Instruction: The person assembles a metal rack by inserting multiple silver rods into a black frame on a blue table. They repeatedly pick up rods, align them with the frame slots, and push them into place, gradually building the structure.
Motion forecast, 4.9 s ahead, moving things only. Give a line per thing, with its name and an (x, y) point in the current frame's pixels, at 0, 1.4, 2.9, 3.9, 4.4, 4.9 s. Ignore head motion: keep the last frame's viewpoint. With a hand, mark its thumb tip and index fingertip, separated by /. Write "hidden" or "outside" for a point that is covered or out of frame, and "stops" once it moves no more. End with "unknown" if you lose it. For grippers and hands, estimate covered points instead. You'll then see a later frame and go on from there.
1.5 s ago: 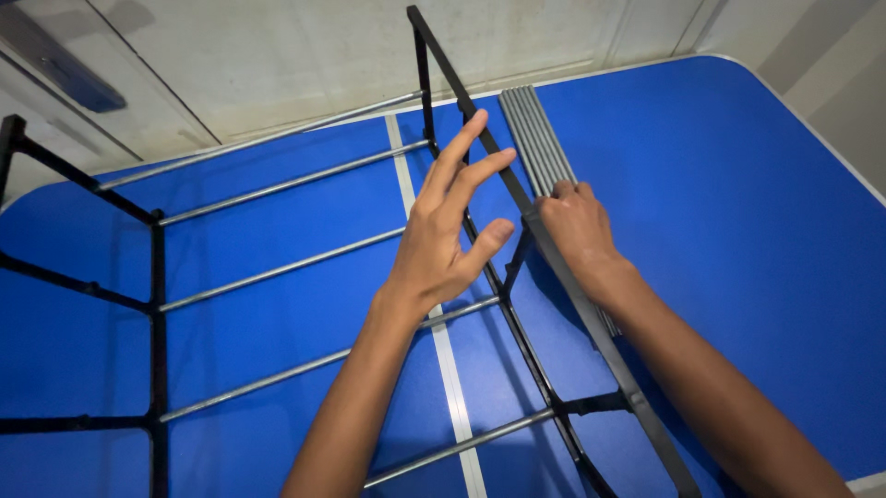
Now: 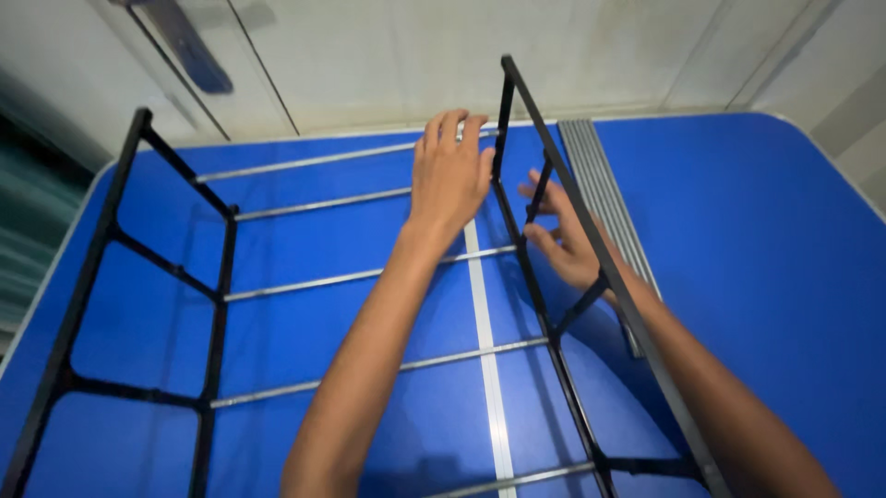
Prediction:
black rack frame with silver crossbars: (371, 297) (376, 329) (372, 315) (377, 308) stops
silver metal rod: (346, 155) (349, 189) (346, 191) (388, 187) (351, 20) outside
left hand: (492, 147)/(485, 121) (510, 174)/(504, 167) (517, 186)/(506, 176) (521, 180)/(521, 165) (526, 134)/(554, 111) (646, 86)/(695, 61)
right hand: (529, 228)/(533, 168) (510, 227)/(521, 171) (543, 201)/(525, 155) (536, 183)/(529, 139) (567, 142)/(563, 98) (724, 206)/(747, 150)

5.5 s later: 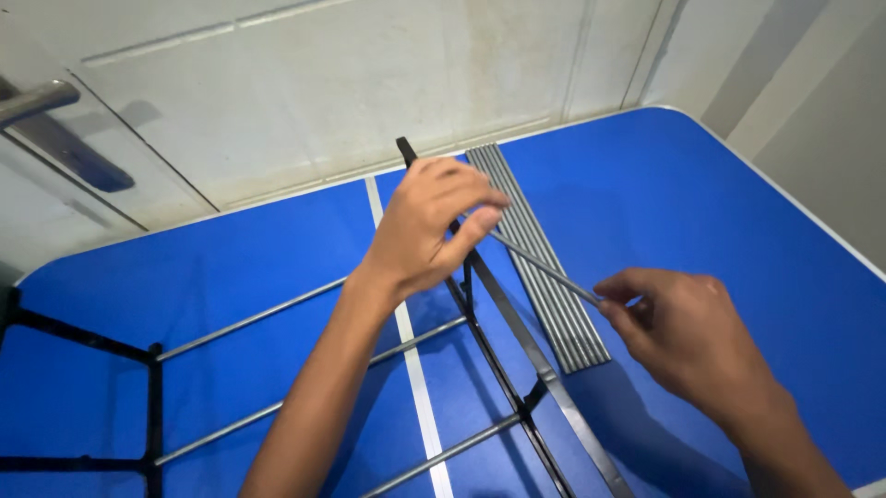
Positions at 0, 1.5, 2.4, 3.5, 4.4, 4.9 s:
black rack frame with silver crossbars: (318, 387) (318, 387) (307, 409) (294, 362) (260, 357) (265, 357)
silver metal rod: (515, 249) (493, 261) (480, 272) hidden hidden hidden
silver metal rod: hidden outside outside outside (312, 468) (318, 472)
left hand: (495, 212)/(498, 207) (461, 247)/(453, 261) (437, 250)/(432, 214) (370, 305)/(367, 283) (451, 408)/(448, 384) (463, 401)/(459, 380)
right hand: (598, 303)/(601, 288) (533, 361)/(528, 337) (511, 362)/(495, 337) (457, 327)/(454, 314) (491, 388)/(482, 373) (481, 386)/(477, 369)

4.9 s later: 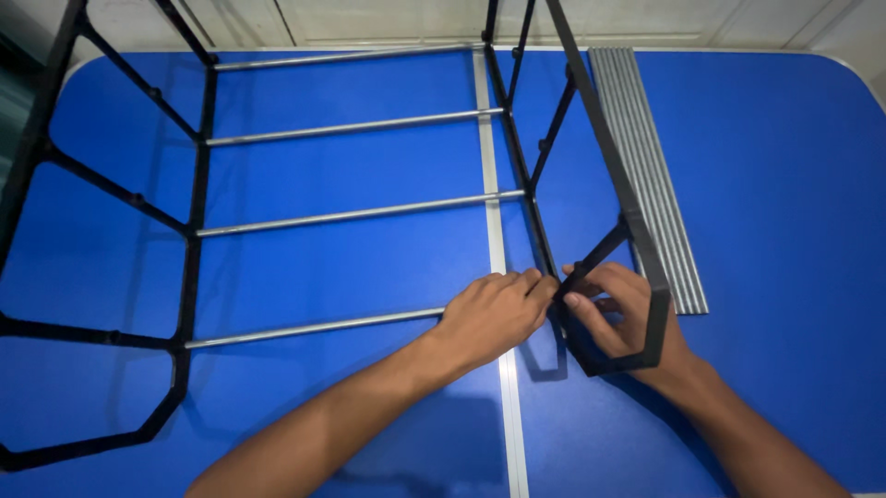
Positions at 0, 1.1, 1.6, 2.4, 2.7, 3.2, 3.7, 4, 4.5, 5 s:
black rack frame with silver crossbars: (357, 194) (355, 195) (334, 200) (274, 199) (238, 197) (252, 193) (270, 188) (276, 189) (278, 191) (286, 185)
silver metal rod: (371, 321) (369, 316) (363, 321) (327, 340) (305, 342) (309, 342) (321, 339) (321, 341) (310, 347) (317, 333)
left hand: (542, 305)/(545, 284) (535, 311)/(543, 286) (518, 318)/(513, 286) (96, 458)/(38, 419) (107, 434)/(90, 413) (103, 438)/(102, 411) (109, 436)/(108, 410) (109, 436)/(107, 411) (106, 440)/(105, 414) (105, 444)/(104, 416)
right hand: (571, 297)/(570, 279) (571, 295)/(568, 277) (720, 263)/(725, 248) (183, 362)/(176, 345) (169, 361)/(169, 348) (199, 360)/(162, 339) (182, 360)/(175, 347) (180, 360)/(178, 351) (157, 374)/(149, 356) (164, 360)/(168, 354)

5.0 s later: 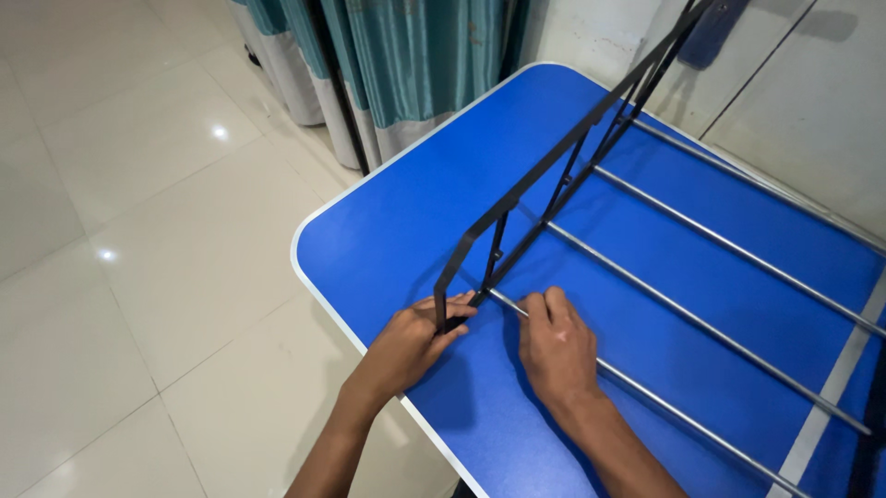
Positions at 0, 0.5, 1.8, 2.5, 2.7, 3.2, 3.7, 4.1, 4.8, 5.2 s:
black rack frame with silver crossbars: (695, 270) (692, 271) (709, 282) stops
silver metal rod: (644, 393) (637, 395) (664, 343) (679, 321) (788, 325) outside outside outside outside outside
left hand: (464, 332)/(469, 313) (464, 330)/(468, 313) (468, 348)/(433, 271) (492, 377)/(470, 369) (475, 342)/(464, 333) outside outside outside outside outside
right hand: (521, 310)/(527, 309) (513, 313)/(519, 310) (524, 330)/(516, 318) (590, 351)/(575, 327) (737, 329)/(725, 305) outside outside outside outside outside

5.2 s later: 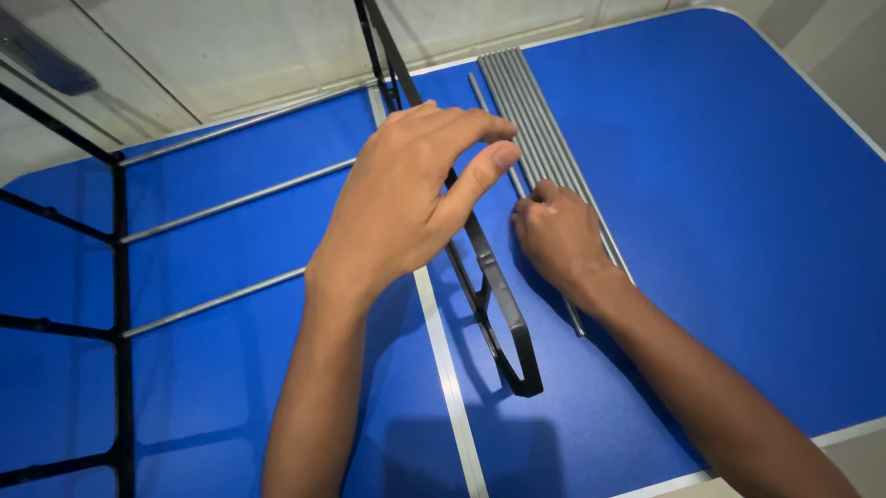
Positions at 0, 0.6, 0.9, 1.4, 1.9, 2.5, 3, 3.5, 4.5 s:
black rack frame with silver crossbars: (277, 256) (277, 256) (277, 256) (277, 256) (276, 258) (277, 274) stops
silver metal rod: (526, 205) (522, 188) (521, 183) (523, 185) (523, 185) hidden hidden hidden hidden
silver metal rod: (280, 279) (280, 279) (280, 279) (280, 279) (280, 287) (281, 301) stops
left hand: (517, 150)/(507, 135) (515, 155)/(508, 143) (518, 153)/(510, 140) (457, 168)/(449, 133) (425, 244)/(419, 224) (433, 248)/(423, 237) stops
right hand: (518, 214)/(522, 213) (515, 226)/(526, 201) (510, 225)/(524, 199) (504, 237)/(503, 209) (447, 279)/(447, 236) (449, 267)/(450, 237) (450, 266)/(448, 234) (449, 262)/(447, 234) (446, 270)/(440, 230)

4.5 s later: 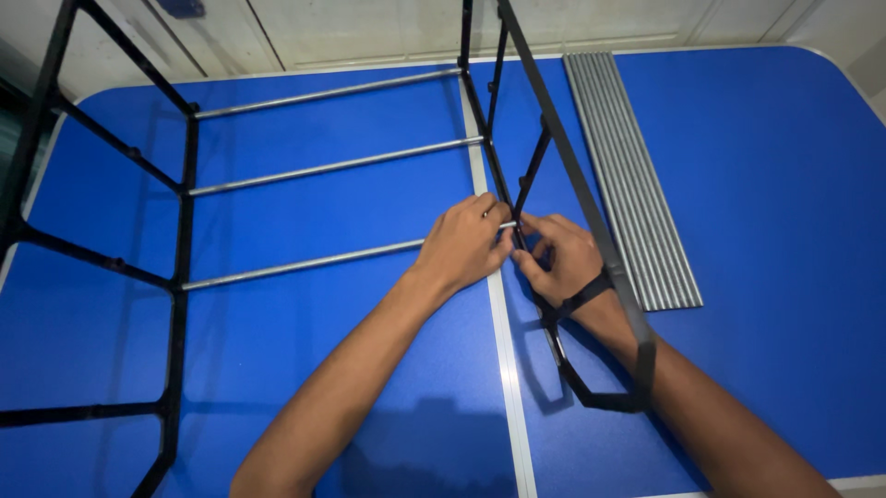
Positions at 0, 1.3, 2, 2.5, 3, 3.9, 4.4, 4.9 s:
black rack frame with silver crossbars: (346, 228) (243, 253) (244, 243) (246, 250) (241, 252) (246, 253) (247, 250) (254, 248)
silver metal rod: (349, 256) (277, 297) (296, 291) (301, 293) (296, 294) (304, 293) (311, 301) (317, 290)
left hand: (508, 233)/(505, 218) (183, 370)/(134, 351) (167, 367)/(130, 343) (166, 371)/(123, 350) (161, 372)/(125, 354) (150, 375)/(110, 353) (149, 376)/(108, 350) (153, 378)/(118, 352)
right hand: (518, 254)/(522, 214) (172, 352)/(146, 327) (164, 308)/(162, 299) (161, 314)/(155, 304) (163, 317)/(158, 309) (183, 315)/(155, 299) (159, 317)/(158, 310) (161, 315)/(165, 306)

